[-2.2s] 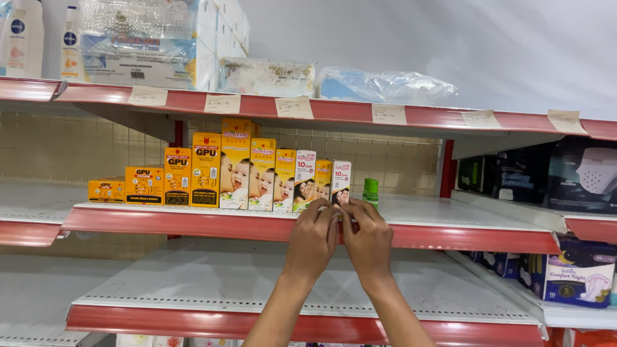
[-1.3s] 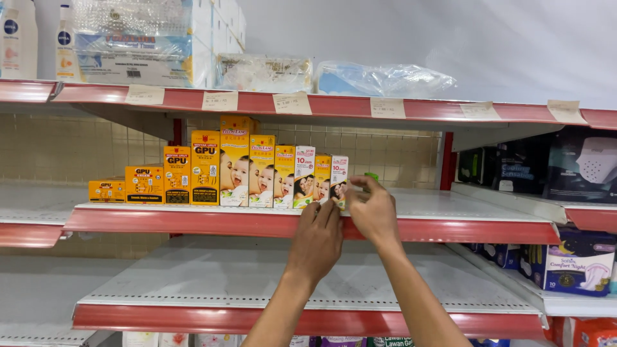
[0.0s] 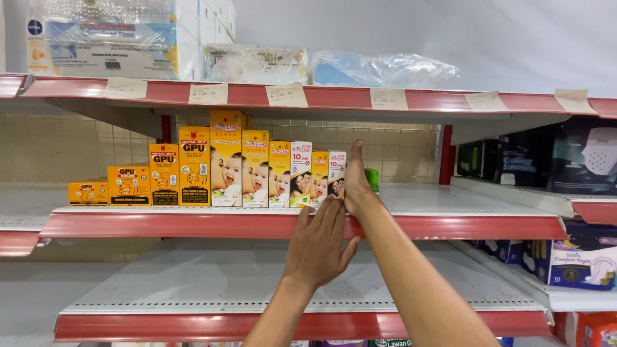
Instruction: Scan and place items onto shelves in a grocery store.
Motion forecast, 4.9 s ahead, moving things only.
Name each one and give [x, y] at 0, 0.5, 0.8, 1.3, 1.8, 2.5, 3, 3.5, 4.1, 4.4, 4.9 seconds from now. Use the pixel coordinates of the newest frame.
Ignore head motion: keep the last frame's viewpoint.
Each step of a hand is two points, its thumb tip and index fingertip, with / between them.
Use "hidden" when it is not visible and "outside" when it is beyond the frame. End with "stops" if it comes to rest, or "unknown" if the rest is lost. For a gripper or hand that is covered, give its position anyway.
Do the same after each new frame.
left hand: [357, 240]/[339, 204] [349, 248]/[339, 212] outside outside outside outside outside outside outside outside outside
right hand: [360, 141]/[320, 158] [391, 161]/[374, 141] outside outside outside outside outside outside outside outside outside

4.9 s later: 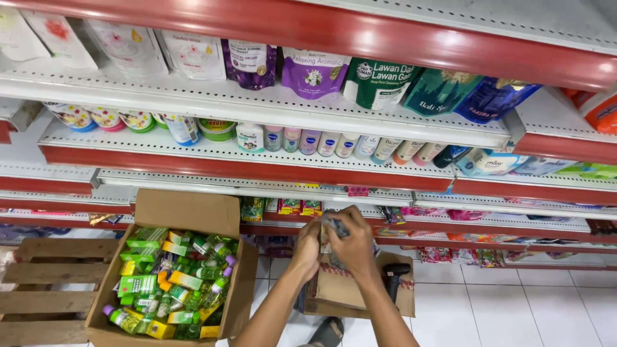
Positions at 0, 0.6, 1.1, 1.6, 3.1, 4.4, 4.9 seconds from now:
small yellow, white and green carton: [325, 234] [319, 229] [322, 231] [321, 235] [333, 229] [331, 240] [334, 243]
gray checked cloth: [345, 239] [341, 267] [335, 273] [340, 264] [351, 258] [358, 271] [356, 265]
left hand: [316, 220]/[328, 221] [310, 219]/[323, 220] [312, 216]/[325, 219] [311, 216]/[330, 217] [328, 210]/[323, 205] [325, 219]/[335, 223] [327, 219]/[342, 227]
right hand: [328, 228]/[330, 216] [323, 249]/[320, 238] [329, 247]/[325, 234] [333, 244]/[332, 232] [341, 228]/[342, 218] [343, 238]/[341, 226] [339, 236]/[339, 225]

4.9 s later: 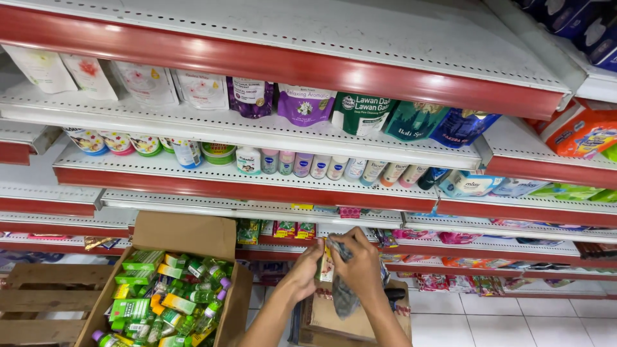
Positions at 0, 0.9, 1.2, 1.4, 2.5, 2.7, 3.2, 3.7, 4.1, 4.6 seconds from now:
small yellow, white and green carton: [326, 260] [325, 260] [316, 251] [321, 260] [328, 252] [324, 250] [309, 242] [312, 247] [310, 249] [314, 264]
gray checked cloth: [345, 280] [339, 289] [332, 286] [340, 288] [358, 284] [350, 274] [357, 254] [330, 277] [329, 279] [337, 293]
left hand: [318, 236]/[334, 245] [316, 236]/[332, 242] [307, 234]/[323, 241] [315, 240]/[328, 243] [329, 256]/[334, 241] [326, 256]/[331, 241] [300, 227]/[306, 229] [298, 233]/[306, 236] [296, 235]/[304, 240] [302, 250]/[307, 249]
right hand: [328, 251]/[328, 241] [332, 260]/[330, 250] [320, 272]/[318, 261] [329, 256]/[329, 246] [337, 254]/[335, 243] [335, 255]/[332, 243] [359, 235]/[361, 223] [322, 261]/[323, 249] [318, 263]/[318, 250] [347, 263]/[350, 255]

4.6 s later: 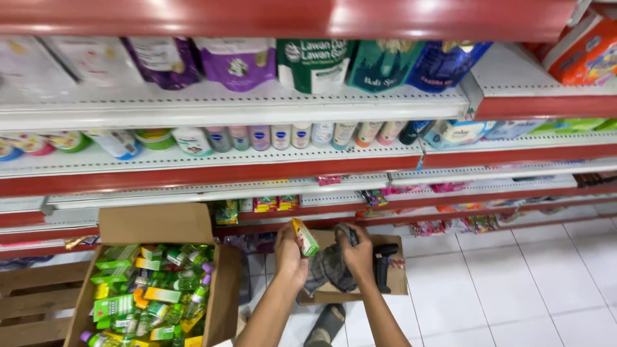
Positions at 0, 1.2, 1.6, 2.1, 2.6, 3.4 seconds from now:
small yellow, white and green carton: [305, 238] [310, 247] [284, 227] [284, 219] [291, 218] [295, 222]
gray checked cloth: [332, 265] [355, 256] stops
black barcode scanner: [384, 264] [373, 248] [325, 251] [285, 266] [285, 270] [327, 253]
left hand: [291, 225]/[296, 224] [299, 235]/[304, 236] [271, 218]/[279, 215] [277, 204]/[279, 210] [284, 203]/[290, 206] [288, 210]/[293, 211]
right hand: [340, 233]/[343, 224] [365, 275]/[364, 273] [325, 285]/[323, 282] [314, 282]/[317, 262] [316, 282]/[316, 260] [334, 280]/[337, 261]

